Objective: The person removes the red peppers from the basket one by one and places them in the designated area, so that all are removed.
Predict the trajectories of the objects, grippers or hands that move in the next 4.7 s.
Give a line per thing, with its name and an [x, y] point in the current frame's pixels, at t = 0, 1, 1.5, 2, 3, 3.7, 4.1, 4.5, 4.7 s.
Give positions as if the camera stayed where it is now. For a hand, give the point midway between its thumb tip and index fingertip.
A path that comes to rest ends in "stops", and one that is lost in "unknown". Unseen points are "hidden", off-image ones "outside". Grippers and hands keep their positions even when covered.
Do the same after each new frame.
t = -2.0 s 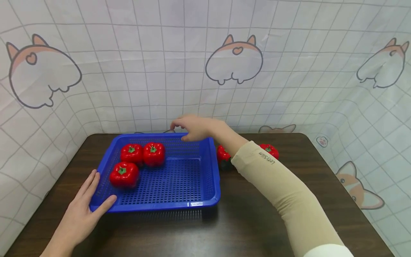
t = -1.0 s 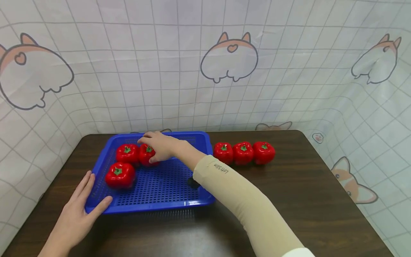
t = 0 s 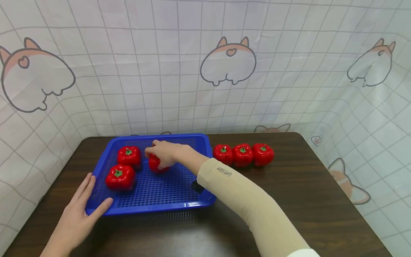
red bell pepper: [158, 162] [168, 160] [175, 159] [190, 153] [224, 154] [230, 164] [229, 168] stops
right hand: [156, 162] [164, 161] [172, 160] [187, 156] [219, 155] [225, 165] [224, 168] stops

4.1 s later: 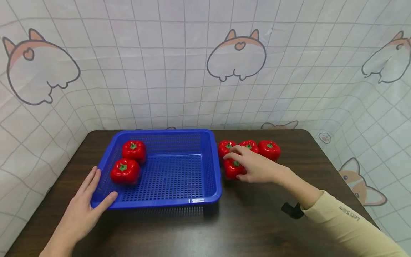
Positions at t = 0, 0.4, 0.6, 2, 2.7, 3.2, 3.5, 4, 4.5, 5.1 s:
right hand: [229, 166] [229, 167] [229, 168] [205, 150] [180, 151] [162, 157] [152, 161] [136, 168] [129, 173] [131, 178]

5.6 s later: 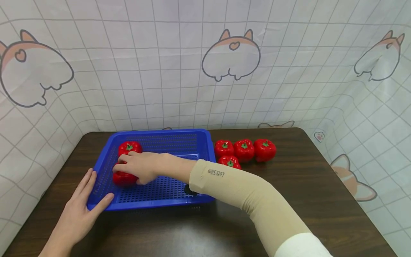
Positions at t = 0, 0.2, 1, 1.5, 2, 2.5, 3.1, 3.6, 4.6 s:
red bell pepper: [125, 176] [126, 176] [127, 177] [129, 177] [137, 178] [151, 176] [161, 170] [166, 166] [188, 157]
right hand: [129, 176] [128, 177] [129, 180] [129, 180] [138, 179] [152, 175] [161, 170] [166, 166] [186, 157]

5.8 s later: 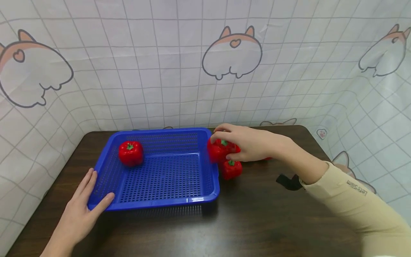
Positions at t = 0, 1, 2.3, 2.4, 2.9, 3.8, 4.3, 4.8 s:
red bell pepper: [222, 151] [250, 146] [254, 165] stops
right hand: [218, 150] [245, 147] [249, 165] [249, 165] [248, 167] [240, 151] [223, 145] [207, 140]

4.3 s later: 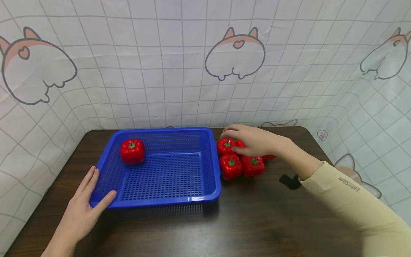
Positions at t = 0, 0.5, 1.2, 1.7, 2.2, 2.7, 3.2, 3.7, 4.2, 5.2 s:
red bell pepper: [132, 152] [132, 152] [132, 152] [132, 152] [132, 152] [132, 152] [132, 152] [132, 152] [141, 155] [157, 157]
right hand: [225, 145] [209, 139] [184, 143] [166, 147] [151, 150] [141, 148] [132, 152] [131, 155] [137, 157] [153, 157]

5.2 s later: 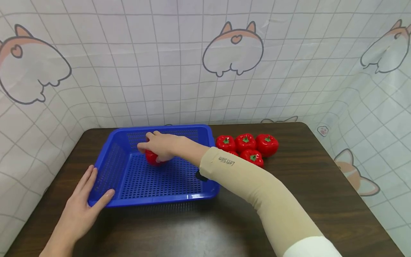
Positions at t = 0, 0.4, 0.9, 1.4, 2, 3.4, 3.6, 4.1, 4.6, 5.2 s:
red bell pepper: [154, 155] [160, 154] [164, 155] [170, 154] [182, 149] [222, 143] [232, 142] [252, 142] [269, 146] [278, 157]
right hand: [151, 155] [156, 154] [160, 156] [167, 155] [178, 152] [217, 144] [225, 144] [244, 142] [261, 146] [270, 158]

